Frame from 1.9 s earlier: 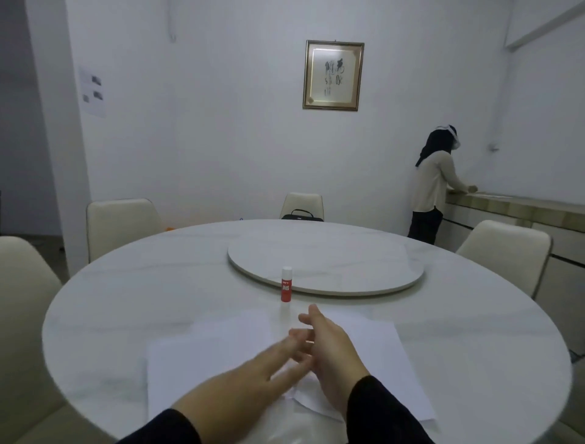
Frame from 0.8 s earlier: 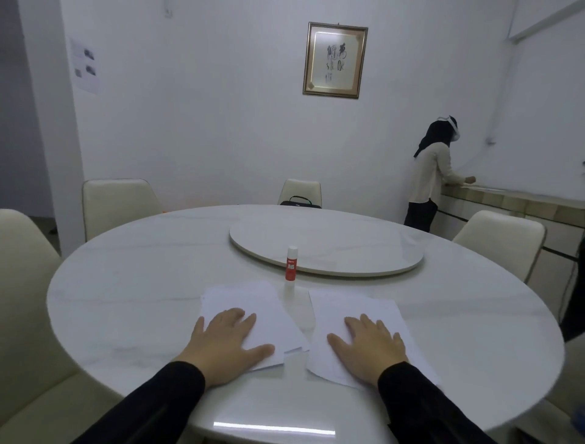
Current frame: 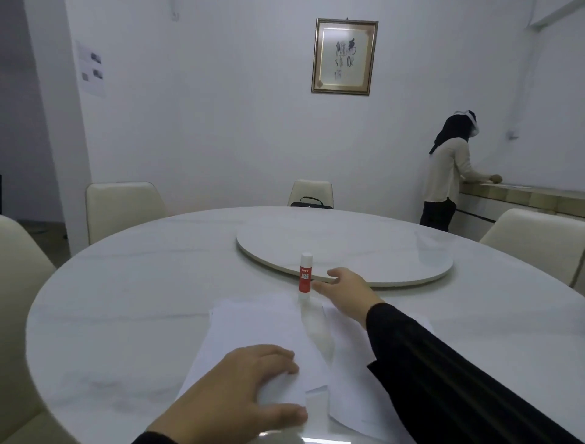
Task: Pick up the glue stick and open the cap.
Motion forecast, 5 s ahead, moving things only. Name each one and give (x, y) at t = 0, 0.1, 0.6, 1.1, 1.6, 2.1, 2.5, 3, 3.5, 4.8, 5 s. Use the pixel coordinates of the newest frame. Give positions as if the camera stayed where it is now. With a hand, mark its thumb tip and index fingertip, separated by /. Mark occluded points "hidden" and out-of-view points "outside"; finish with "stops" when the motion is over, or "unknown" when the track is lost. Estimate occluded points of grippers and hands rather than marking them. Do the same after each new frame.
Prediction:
red and white glue stick: (305, 278) (305, 276) (312, 262) (330, 267) (334, 272) (326, 276) (333, 279) (324, 277) (320, 280) (306, 278) (278, 276)
small white glue cap: (306, 260) (306, 260) (318, 241) (340, 242) (342, 243) (336, 249) (340, 248) (337, 248) (333, 254) (358, 243) (345, 259)
left hand: (310, 415)/(308, 358) (307, 407)/(308, 359) (301, 391)/(309, 358) (330, 283)/(338, 292) (329, 283)/(347, 297) (322, 278)/(336, 286) (328, 283)/(347, 292) (324, 278)/(337, 286) (323, 279)/(332, 288) (305, 275)/(325, 284) (277, 276)/(293, 275)
right hand: (310, 280)/(326, 273) (297, 276)/(320, 268) (303, 255)/(303, 262) (320, 258)/(322, 264) (347, 236)/(336, 247) (329, 245)/(328, 255) (342, 244)/(326, 246) (327, 243)/(323, 261) (319, 250)/(321, 272) (347, 240)/(344, 239) (325, 254)/(329, 250)

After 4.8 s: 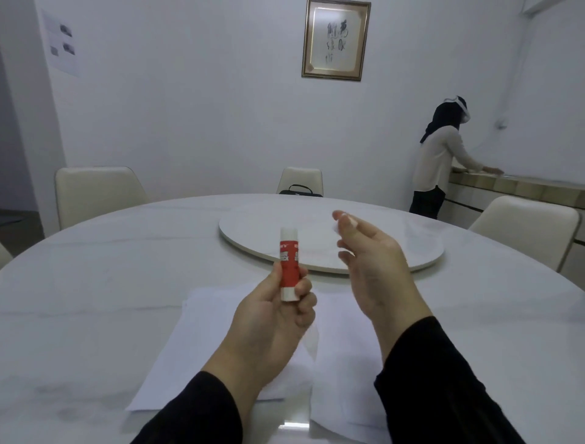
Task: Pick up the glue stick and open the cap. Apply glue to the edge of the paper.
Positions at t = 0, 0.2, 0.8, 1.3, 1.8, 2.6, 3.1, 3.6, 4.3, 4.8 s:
red and white glue stick: (289, 265) (259, 262) (283, 266) (297, 258) (303, 250) (305, 253) (304, 257) (382, 275) (467, 226) (327, 236)
small white glue cap: (346, 224) (331, 244) (302, 282) stops
white paper sheet: (210, 330) (210, 330) (210, 330) (210, 330) (210, 330) (210, 330) (210, 330) (210, 330) (296, 336) (322, 382)
left hand: (286, 261)/(309, 271) (256, 263)/(274, 261) (278, 263)/(290, 261) (299, 256)/(309, 259) (301, 253)/(311, 247) (303, 257)/(314, 254) (307, 261)/(316, 258) (296, 419)/(300, 370) (317, 330)/(334, 347) (341, 364)/(346, 378)
right hand: (334, 221)/(331, 221) (311, 238)/(315, 234) (313, 250)/(316, 256) (293, 282)/(291, 291) (309, 277)/(295, 298) (323, 265)/(307, 321) (320, 269)/(295, 300) (388, 277)/(366, 288) (474, 236)/(473, 259) (352, 229)/(321, 246)

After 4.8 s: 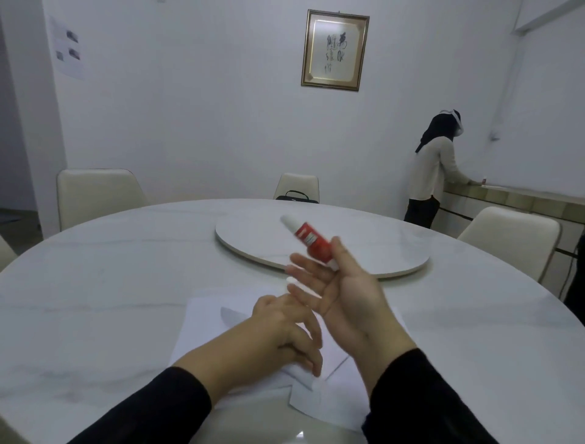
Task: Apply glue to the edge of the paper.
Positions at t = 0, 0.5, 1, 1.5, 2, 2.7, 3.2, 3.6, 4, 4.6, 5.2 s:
red and white glue stick: (311, 241) (326, 268) (312, 287) (284, 285) (282, 287) (281, 303) (287, 331) (294, 284) (286, 286) (350, 286) (377, 288)
white paper sheet: (297, 366) (300, 332) (297, 338) (335, 337) stops
left hand: (319, 356)/(324, 369) (257, 340)/(261, 348) (277, 359)/(282, 336) (274, 353)/(280, 314) (275, 338)/(275, 295) (262, 321)/(274, 298) (269, 328)/(274, 299) (269, 328)/(276, 297) (269, 329)/(275, 298) (269, 329)/(275, 299) (267, 320)/(279, 286)
right hand: (333, 236)/(306, 250) (340, 269)/(326, 279) (321, 269)/(313, 277) (278, 284)/(277, 280) (277, 289)/(272, 285) (275, 304)/(271, 300) (283, 322)/(276, 318) (286, 280)/(286, 277) (285, 292)/(281, 284) (346, 293)/(348, 286) (376, 299)/(374, 291)

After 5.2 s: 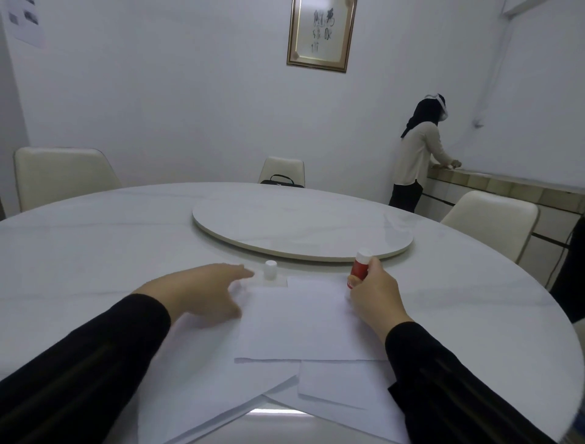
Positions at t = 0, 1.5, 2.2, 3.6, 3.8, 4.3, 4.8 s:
red and white glue stick: (359, 271) (366, 287) (434, 324) (319, 271) (316, 276) (330, 294) (373, 353)
white paper sheet: (309, 322) (309, 322) (327, 318) (300, 354) stops
left hand: (243, 306)/(256, 270) (344, 337)/(339, 299) (320, 316)/(318, 303) (306, 332)/(303, 290) (307, 332)/(304, 290) (312, 336)/(302, 291) (312, 335)/(302, 291)
right hand: (358, 282)/(356, 274) (361, 291)/(358, 288) (418, 322)/(407, 320) (314, 271)/(316, 267) (313, 277)/(308, 271) (330, 296)/(321, 292) (362, 352)/(352, 345)

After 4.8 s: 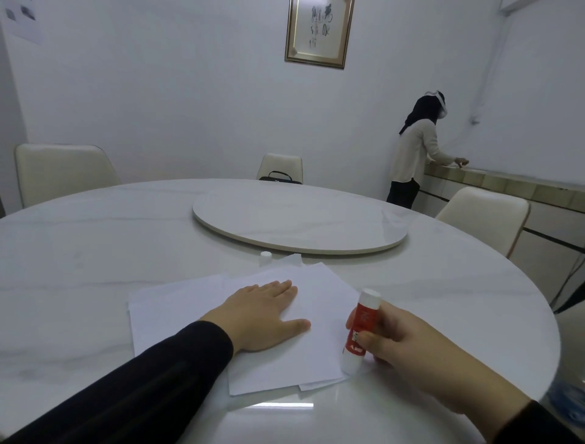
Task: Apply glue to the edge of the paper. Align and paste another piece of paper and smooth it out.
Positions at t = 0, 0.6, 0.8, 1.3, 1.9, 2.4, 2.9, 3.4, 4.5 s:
red and white glue stick: (361, 331) (347, 216) (280, 210) (277, 216) (245, 243) stops
white paper sheet: (297, 334) (280, 337) (279, 337) (279, 337) (279, 337) (279, 337) (279, 337) (301, 329) (285, 319)
white paper sheet: (349, 357) (349, 357) (349, 357) (349, 357) (349, 357) (360, 328) (368, 323) (422, 252) (303, 290)
left hand: (308, 321)/(299, 281) (272, 302)/(270, 280) (275, 303)/(270, 281) (278, 301)/(271, 280) (279, 301)/(273, 281) (280, 307)/(268, 281) (278, 312)/(264, 285) (276, 315)/(269, 288) (243, 279)/(238, 285)
right hand: (354, 335)/(344, 328) (356, 224)/(357, 219) (287, 219)/(290, 217) (284, 215)/(279, 229) (240, 268)/(249, 256) (340, 303)/(365, 297) (359, 302)/(390, 299) (449, 222)/(449, 233) (347, 302)/(347, 296)

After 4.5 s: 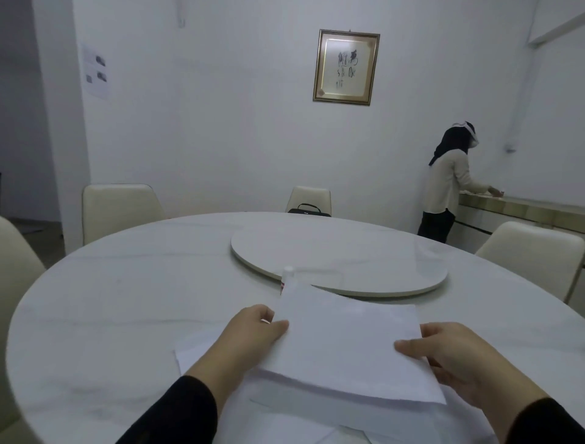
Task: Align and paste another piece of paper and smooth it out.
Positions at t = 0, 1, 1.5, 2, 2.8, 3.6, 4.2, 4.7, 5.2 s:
white paper sheet: (311, 403) (311, 403) (311, 403) (311, 403) (311, 403) (311, 403) (383, 308) (355, 283) (352, 282)
white paper sheet: (352, 343) (344, 373) (342, 378) (347, 376) (347, 376) (347, 376) (382, 307) (355, 283) (352, 282)
left hand: (286, 324)/(282, 329) (282, 354)/(275, 346) (282, 357)/(276, 343) (302, 325)/(296, 299) (322, 408)/(327, 332) (306, 408)/(317, 333) (284, 302)/(297, 280) (300, 356)/(303, 344) (294, 341)/(295, 319)
right hand: (393, 353)/(392, 346) (395, 391)/(400, 378) (392, 393)/(399, 376) (359, 353)/(368, 304) (376, 435)/(365, 333) (361, 368)/(374, 333) (426, 291)/(423, 301) (389, 305)/(388, 295) (398, 291)/(408, 288)

